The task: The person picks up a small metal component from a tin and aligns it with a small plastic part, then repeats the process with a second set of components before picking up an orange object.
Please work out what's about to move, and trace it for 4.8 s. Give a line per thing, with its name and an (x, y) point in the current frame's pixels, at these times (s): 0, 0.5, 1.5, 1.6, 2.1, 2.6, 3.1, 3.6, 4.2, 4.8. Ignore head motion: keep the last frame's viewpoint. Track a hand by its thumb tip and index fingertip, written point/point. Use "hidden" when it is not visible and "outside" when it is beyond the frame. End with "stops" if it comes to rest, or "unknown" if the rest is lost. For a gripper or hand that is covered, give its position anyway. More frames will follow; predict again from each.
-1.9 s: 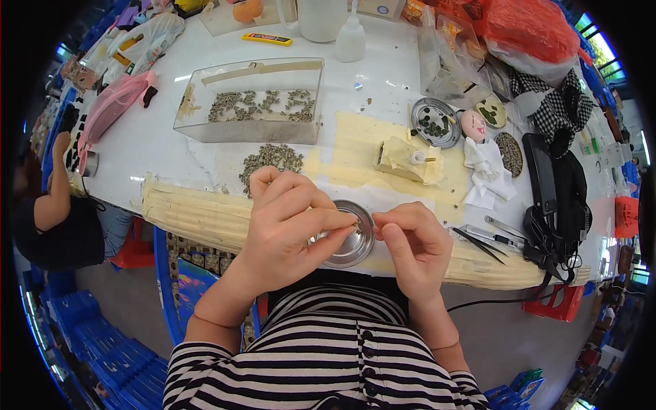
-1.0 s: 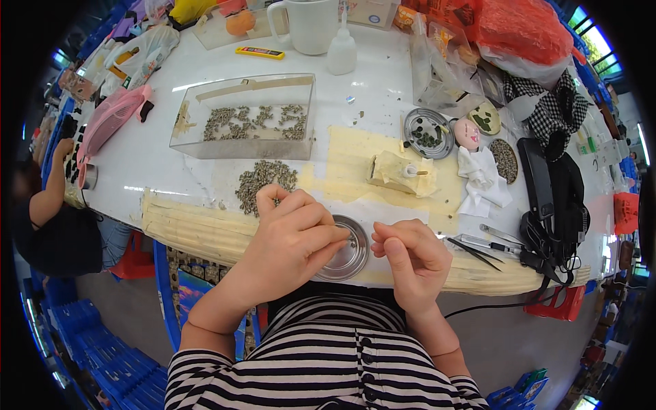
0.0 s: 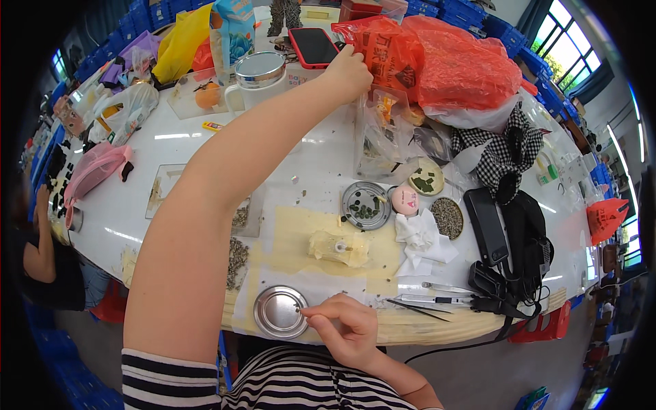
orange and clear snack packet: hidden hidden (374, 75) (376, 74) (359, 32) (67, 152) (91, 199) stops
orange and clear snack packet: (385, 107) (385, 107) (385, 107) (385, 107) (385, 107) (385, 107) (385, 107) (385, 107) (394, 113) (401, 86)
left hand: (350, 86)/(351, 84) (359, 91)/(354, 87) (360, 83)/(364, 75) (361, 82)/(366, 71) (367, 39)/(363, 37) (84, 147)/(81, 145) (97, 194)/(87, 189) (99, 169)/(91, 155) (244, 221)/(244, 214) (241, 202)/(242, 191)
right hand: (311, 317)/(305, 310) (306, 324)/(298, 318) (306, 325)/(298, 318) (307, 323)/(299, 316) (307, 320)/(301, 312) (310, 318)/(305, 313) (319, 307)/(313, 307) (314, 310)/(307, 306) (402, 110)/(394, 101) (406, 93)/(409, 77)

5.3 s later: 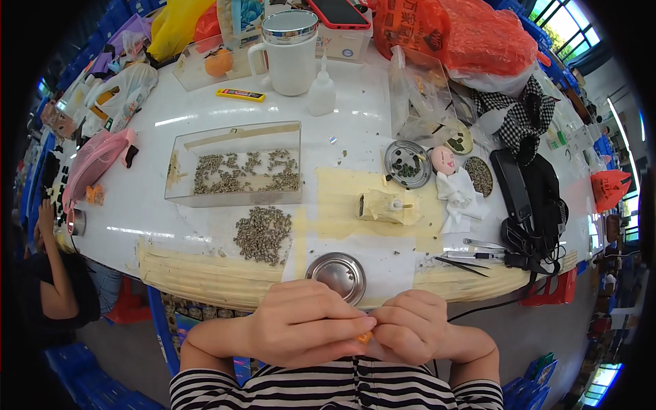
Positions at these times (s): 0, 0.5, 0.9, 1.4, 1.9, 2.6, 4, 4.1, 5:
orange and clear snack packet: (366, 339) (342, 343) (358, 328) (381, 304) (396, 320) (382, 317) (398, 400) (401, 397) (375, 407)
left hand: (360, 351)/(368, 324) (333, 336)/(335, 332) (357, 332)/(356, 332) (380, 325)/(372, 329) (368, 329)/(368, 322) (368, 322)/(385, 295) (395, 402)/(400, 402) (397, 396)/(400, 395) (404, 389)/(399, 394)
right hand: (359, 334)/(376, 327) (339, 337)/(360, 329) (373, 321)/(385, 317) (399, 298)/(408, 305) (464, 293)/(444, 292) (452, 308)/(432, 309) outside outside outside

